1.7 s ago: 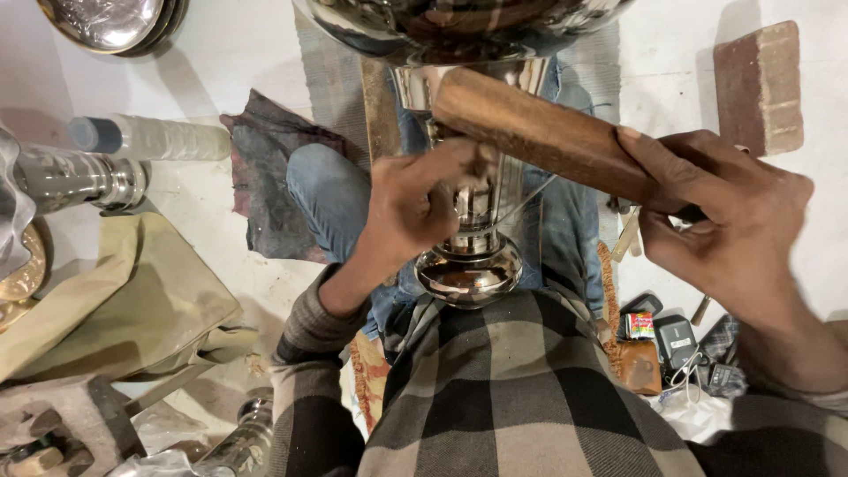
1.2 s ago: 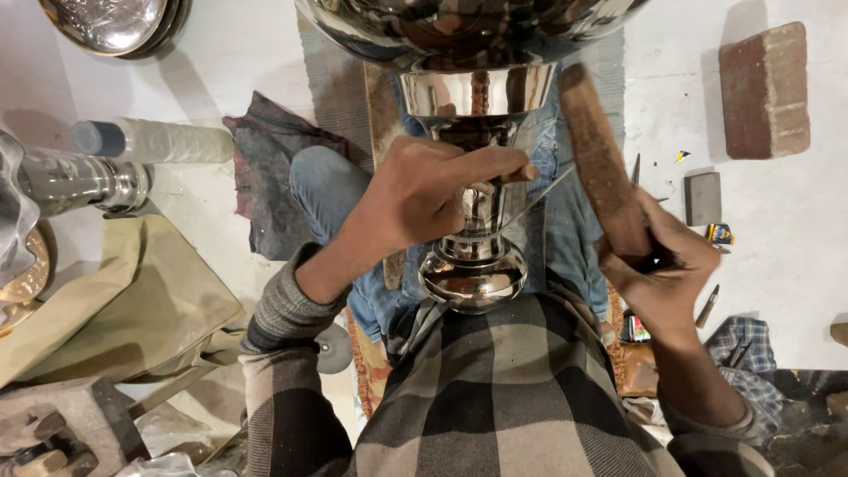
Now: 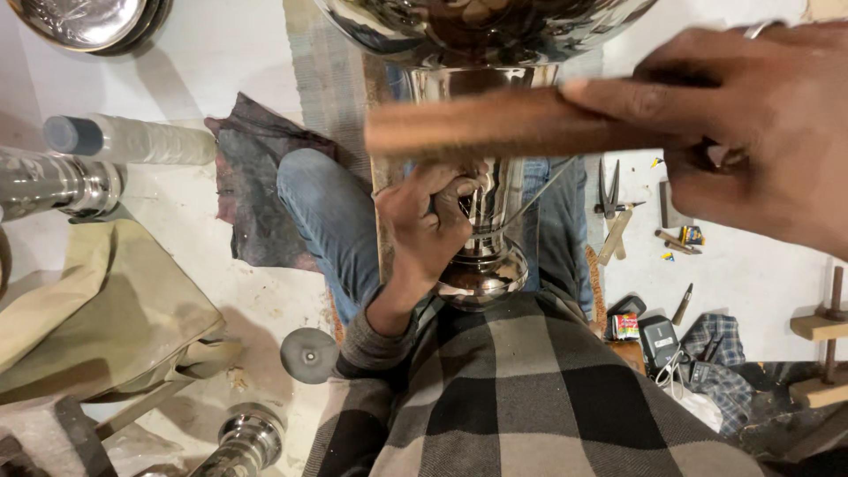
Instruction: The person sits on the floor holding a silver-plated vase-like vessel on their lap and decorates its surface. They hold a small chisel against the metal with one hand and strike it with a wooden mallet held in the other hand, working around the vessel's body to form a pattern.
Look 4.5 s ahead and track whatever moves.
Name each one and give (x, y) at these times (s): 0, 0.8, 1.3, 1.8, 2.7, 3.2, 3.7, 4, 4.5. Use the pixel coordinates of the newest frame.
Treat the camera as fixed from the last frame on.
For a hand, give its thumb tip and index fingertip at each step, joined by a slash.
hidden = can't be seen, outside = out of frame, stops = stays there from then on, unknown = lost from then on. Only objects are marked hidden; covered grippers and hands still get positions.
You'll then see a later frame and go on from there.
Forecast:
wooden mallet stick: (530, 123) (486, 124) (747, 3) outside (619, 182) (583, 127) (493, 38) (490, 59) (470, 45)
small metal chisel: hidden (465, 182) (407, 222) (413, 217) (470, 120) (464, 115) (458, 110) (446, 117) (451, 118)
left hand: (451, 175)/(464, 150) (452, 189)/(463, 179) (425, 234)/(406, 206) (425, 231)/(409, 198) (437, 131)/(474, 100) (451, 141)/(500, 114) (452, 121)/(456, 89) (442, 134)/(433, 88) (438, 120)/(425, 81)
right hand: (678, 160)/(597, 94) (620, 147)/(499, 70) outside outside (586, 241)/(588, 227) (670, 188)/(672, 128) (627, 115)/outside (634, 106)/outside (651, 101)/(531, 0)

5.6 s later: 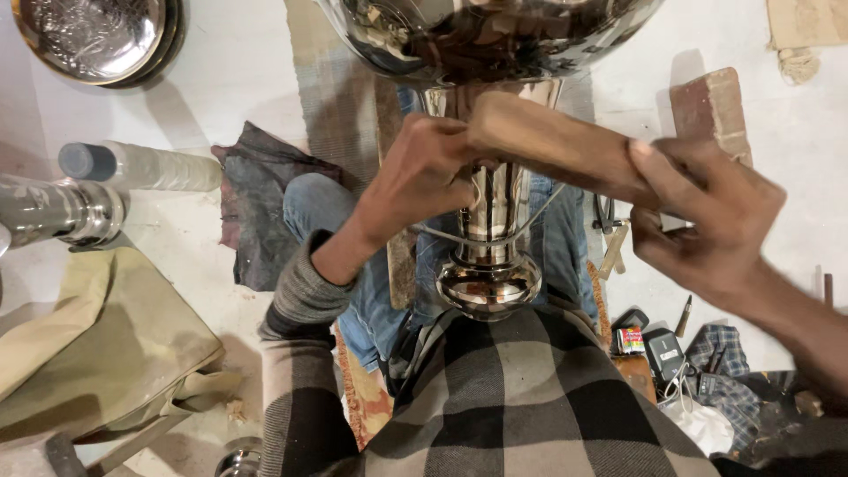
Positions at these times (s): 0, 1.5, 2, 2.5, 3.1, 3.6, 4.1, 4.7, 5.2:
wooden mallet stick: (576, 152) (515, 93) (508, 61) (522, 62) (573, 136) (654, 99) (506, 93) (487, 118) (511, 94)
small metal chisel: hidden (462, 149) (465, 137) (484, 131) (507, 155) (502, 149) (471, 149) (472, 166) (477, 149)
left hand: (467, 171)/(516, 133) (450, 164)/(442, 123) (452, 142)/(460, 116) (460, 147)/(481, 122) (474, 182)/(517, 145) (461, 158)/(505, 132) (448, 162)/(473, 143) (448, 168)/(461, 141) (461, 149)/(476, 130)
right hand: (652, 196)/(640, 149) (636, 122)/(540, 40) (635, 128)/(566, 20) (650, 136)/(587, 41) (648, 183)/(663, 121) (676, 184)/(713, 75) (638, 131)/(548, 50) (624, 145)/(520, 68) (640, 127)/(568, 57)

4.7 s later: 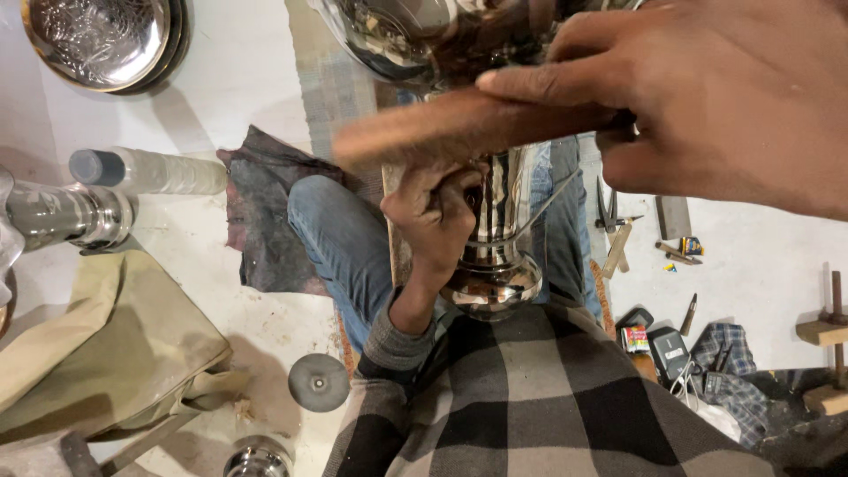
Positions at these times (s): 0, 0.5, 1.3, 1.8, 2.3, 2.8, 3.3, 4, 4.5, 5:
wooden mallet stick: (484, 119) (506, 96) (602, 108) (607, 203) (518, 80) (503, 120) (509, 58) (546, 140) (636, 254) (673, 152)
small metal chisel: (470, 167) (474, 150) (511, 147) (519, 185) (471, 157) (462, 170) (478, 156) (485, 180) (542, 206) (528, 180)
left hand: (447, 170)/(459, 142) (458, 150)/(473, 131) (470, 171)/(508, 138) (481, 177)/(544, 166) (457, 173)/(475, 151) (457, 179)/(458, 162) (460, 165)/(475, 142) (464, 196)/(497, 149) (495, 194)/(558, 186) (478, 204)/(528, 160)
right hand: (621, 145)/(516, 69) (636, 127)/(562, 58) (658, 184)/(652, 97) (641, 239)/(652, 196) (659, 149)/(585, 76) (618, 139)/(516, 70) (626, 128)/(559, 36) (641, 164)/(616, 95) (624, 272)/(646, 249) (661, 214)/(664, 185)

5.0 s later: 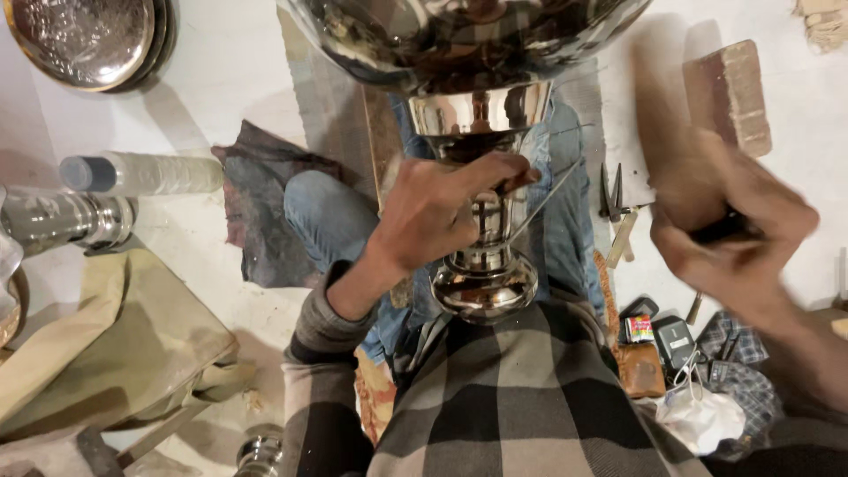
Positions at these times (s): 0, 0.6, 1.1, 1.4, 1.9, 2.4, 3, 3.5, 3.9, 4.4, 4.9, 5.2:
wooden mallet stick: (676, 146) (526, 118) (539, 125) (594, 138) (602, 110) (681, 131) (594, 254) (645, 269) (647, 177) (535, 123) (536, 123) (594, 118)
small metal chisel: (519, 179) (470, 185) (426, 181) (478, 169) (497, 165) (516, 187) (525, 217) (533, 221) (497, 193) (476, 184) (492, 172) (499, 179)
left hand: (469, 204)/(518, 159) (452, 191)/(466, 165) (438, 183)/(444, 172) (475, 181)/(480, 147) (452, 200)/(484, 160) (455, 210)/(513, 165) (485, 200)/(554, 216) (484, 199)/(553, 210) (458, 192)/(503, 174) (452, 196)/(471, 173) (469, 190)/(482, 169) (459, 212)/(489, 164)
right hand: (662, 211)/(665, 182) (644, 160)/(581, 76) (646, 171)/(589, 91) (576, 227)/(598, 174) (659, 179)/(655, 87) (672, 213)/(681, 152) (602, 283)/(628, 264) (614, 287)/(633, 267) (743, 198)/(794, 150) (649, 183)/(578, 95) (600, 208)/(572, 125) (606, 203)/(631, 134)

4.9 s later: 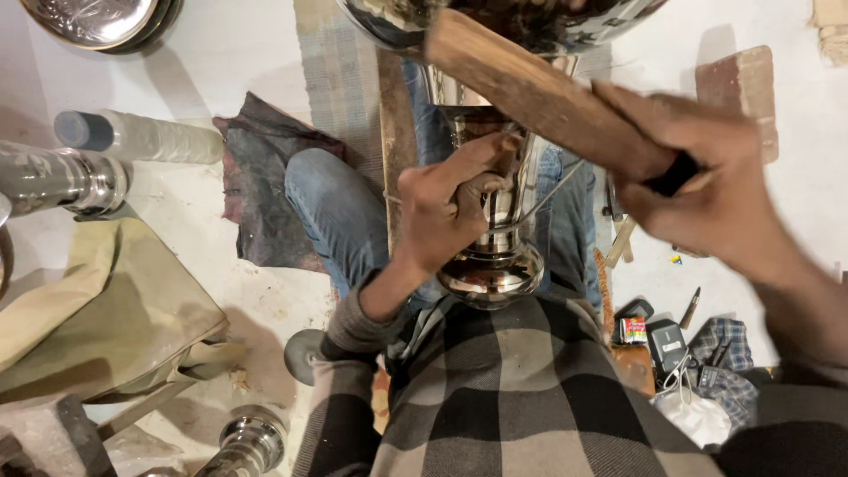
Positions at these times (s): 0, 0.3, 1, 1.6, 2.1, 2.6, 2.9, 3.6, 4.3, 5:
wooden mallet stick: (556, 103) (616, 101) (607, 215) (637, 332) (750, 262) (636, 156) (547, 116) (619, 122) (612, 183) (691, 276)
small metal chisel: (506, 152) (512, 161) (527, 191) (542, 241) (535, 215) (502, 186) (471, 176) (520, 184) (522, 192) (438, 139)
left hand: (482, 170)/(497, 148) (468, 193)/(504, 144) (497, 191)/(551, 173) (518, 204)/(555, 235) (504, 196)/(554, 208) (464, 203)/(496, 178) (461, 196)/(474, 180) (470, 216)/(508, 170) (488, 231)/(507, 181) (458, 156)/(442, 128)
right hand: (614, 195)/(593, 106) (620, 190)/(653, 118) (647, 269)/(668, 216) (613, 312)/(645, 304) (686, 288)/(731, 253) (717, 231)/(680, 138) (687, 170)/(595, 86) (636, 189)/(671, 131) (669, 236)/(658, 180) (579, 250)/(625, 233)

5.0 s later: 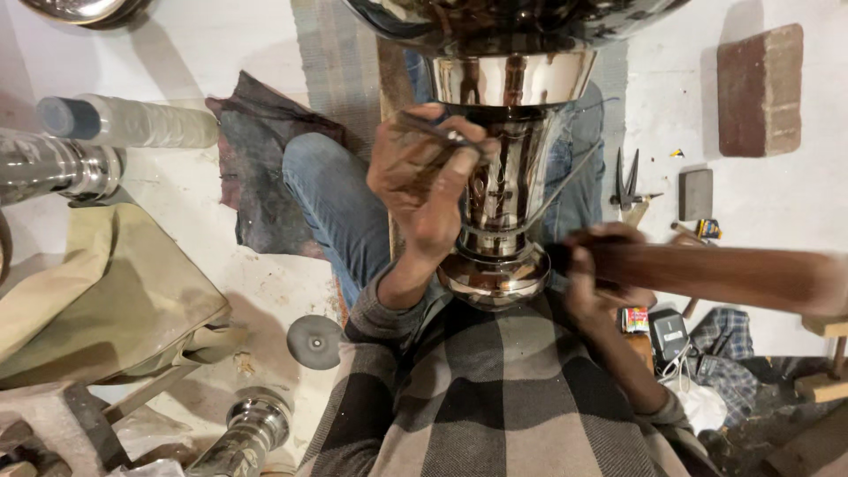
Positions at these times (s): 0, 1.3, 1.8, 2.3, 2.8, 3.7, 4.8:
wooden mallet stick: (702, 274) (517, 30) (658, 60) (642, 72) (631, 181) (618, 150) (497, 81)
small metal chisel: (441, 134) (477, 118) (513, 106) (529, 104) (556, 139) (454, 111) hidden
left hand: (462, 152)/(446, 122) (477, 112)/(477, 100) (478, 116)/(512, 70) (474, 125)/(517, 87) (512, 122)/(577, 127) (469, 116)/(456, 89) (475, 119)/(466, 100)
right hand: (586, 243)/(635, 228) (694, 129)/(599, 22) (729, 179)/(752, 28) (719, 176)/(751, 45) (644, 251)/(679, 192) (638, 219)/(672, 147) (711, 116)/(551, 9)

